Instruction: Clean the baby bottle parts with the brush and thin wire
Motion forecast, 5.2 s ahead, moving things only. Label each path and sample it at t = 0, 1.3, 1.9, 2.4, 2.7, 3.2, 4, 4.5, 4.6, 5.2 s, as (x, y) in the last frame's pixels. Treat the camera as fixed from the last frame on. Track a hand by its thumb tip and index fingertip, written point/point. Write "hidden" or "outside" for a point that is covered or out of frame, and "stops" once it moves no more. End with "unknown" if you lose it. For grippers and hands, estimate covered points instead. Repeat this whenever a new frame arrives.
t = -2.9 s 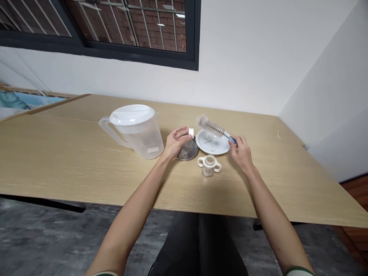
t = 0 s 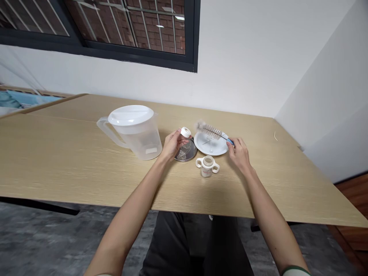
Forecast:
bottle brush with blue handle: (216, 133) (220, 130) (210, 137) (212, 136) (210, 137) (209, 137) (214, 131) (209, 137) (211, 136) (215, 133)
left hand: (182, 128)/(187, 132) (192, 140)/(185, 129) (193, 141)/(184, 130) (193, 141)/(183, 130) (189, 137)/(181, 129) (184, 131)/(180, 129) (184, 131)/(180, 130) stops

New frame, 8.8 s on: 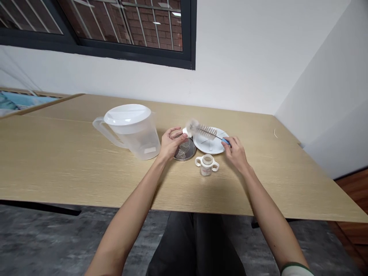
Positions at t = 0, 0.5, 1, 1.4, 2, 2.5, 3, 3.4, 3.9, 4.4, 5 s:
bottle brush with blue handle: (210, 133) (212, 133) (213, 133) (212, 134) (218, 127) (223, 125) (239, 121) (239, 137) (236, 150) stops
white bottle collar ring: (187, 132) (188, 133) (188, 133) (187, 132) (186, 134) (189, 151) stops
clear bottle nipple with straw: (209, 142) (209, 142) (209, 142) (209, 142) (209, 142) (209, 142) (209, 142) (209, 142) (209, 142) (209, 137) (207, 134)
left hand: (186, 135)/(180, 128) (190, 139)/(182, 129) (190, 139)/(182, 130) (188, 135)/(182, 130) (187, 134)/(182, 130) (193, 153)/(190, 149) (189, 140)/(186, 147) (190, 139)/(185, 148) (202, 128)/(199, 131) (211, 134)/(205, 134) (209, 130)/(203, 131)
right hand: (225, 143)/(222, 139) (226, 142)/(225, 139) (226, 142)/(225, 138) (225, 142)/(224, 139) (231, 139)/(230, 136) (234, 138)/(233, 135) (242, 136)/(241, 136) (239, 144)/(239, 144) (237, 136)/(236, 137) (227, 129)/(227, 130) (225, 128)/(225, 129)

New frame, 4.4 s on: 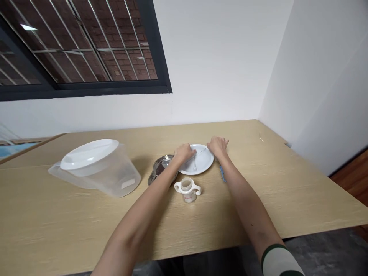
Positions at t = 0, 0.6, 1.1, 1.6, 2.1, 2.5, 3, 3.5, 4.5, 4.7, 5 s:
thin cleaning wire: (201, 153) (204, 157) (195, 138) (179, 141) (169, 148) (166, 152) (169, 144) (166, 136) (162, 138) (161, 144) (163, 145)
clear bottle nipple with straw: (194, 156) (190, 154) (182, 160) (181, 158) (169, 153) (166, 154) (170, 153) (166, 153) (165, 153) (163, 153) (160, 152)
left hand: (196, 151)/(190, 152) (191, 149)/(186, 151) (186, 160)/(182, 152) (185, 161)/(182, 154) (172, 156)/(167, 150) (169, 155)/(165, 149) (171, 157)/(168, 150) (168, 156)/(165, 150) (166, 157)/(163, 151) (165, 157)/(162, 150) (162, 155)/(158, 149)
right hand: (210, 144)/(211, 145) (209, 143)/(210, 144) (197, 119)/(200, 121) (182, 126)/(186, 128) (170, 138)/(172, 140) (167, 150)/(169, 152) (175, 133)/(177, 139) (183, 119)/(186, 127) (177, 124)/(180, 132) (170, 131)/(173, 138) (169, 136)/(171, 142)

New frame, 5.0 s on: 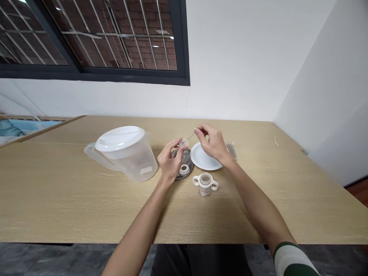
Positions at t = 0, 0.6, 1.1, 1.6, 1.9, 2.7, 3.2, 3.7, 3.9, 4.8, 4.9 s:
thin cleaning wire: (190, 137) (188, 141) (203, 129) (201, 131) (200, 132) (191, 137) (187, 140) (185, 141) (187, 142) (191, 139) (190, 140)
right hand: (196, 129)/(196, 136) (194, 132)/(193, 137) (225, 112)/(220, 117) (218, 115)/(215, 120) (216, 116)/(213, 121) (201, 125)/(199, 131) (191, 134)/(190, 139) (188, 138)/(186, 142) (192, 136)/(189, 139) (202, 128)/(198, 133) (201, 128)/(198, 133)

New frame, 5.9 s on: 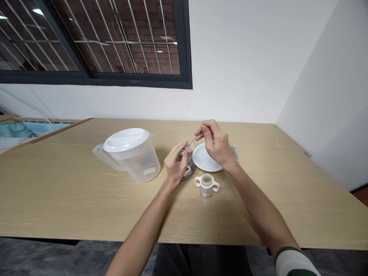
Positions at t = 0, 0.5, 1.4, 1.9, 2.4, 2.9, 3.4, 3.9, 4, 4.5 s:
thin cleaning wire: (191, 142) (207, 129) (198, 138) (194, 143) (190, 142) (203, 138) (208, 134) (206, 136) (206, 137) (210, 138)
clear bottle nipple with straw: (189, 147) (186, 146) (191, 148) (192, 149) (189, 146) (194, 150) (193, 151) (194, 151) (195, 151) (200, 155)
left hand: (189, 150)/(187, 143) (187, 149)/(184, 143) (190, 152)/(188, 145) (191, 152)/(191, 146) (190, 150)/(187, 143) (195, 154)/(193, 146) (192, 149)/(191, 143) (193, 150)/(193, 144) (194, 151)/(195, 145) (199, 155)/(199, 148)
right hand: (203, 128)/(200, 132) (240, 116)/(230, 111) (215, 121)/(211, 125) (198, 129)/(198, 135) (194, 134)/(193, 139) (224, 116)/(220, 119) (237, 110)/(230, 113) (229, 112)/(224, 116) (230, 112)/(224, 116) (232, 110)/(227, 114)

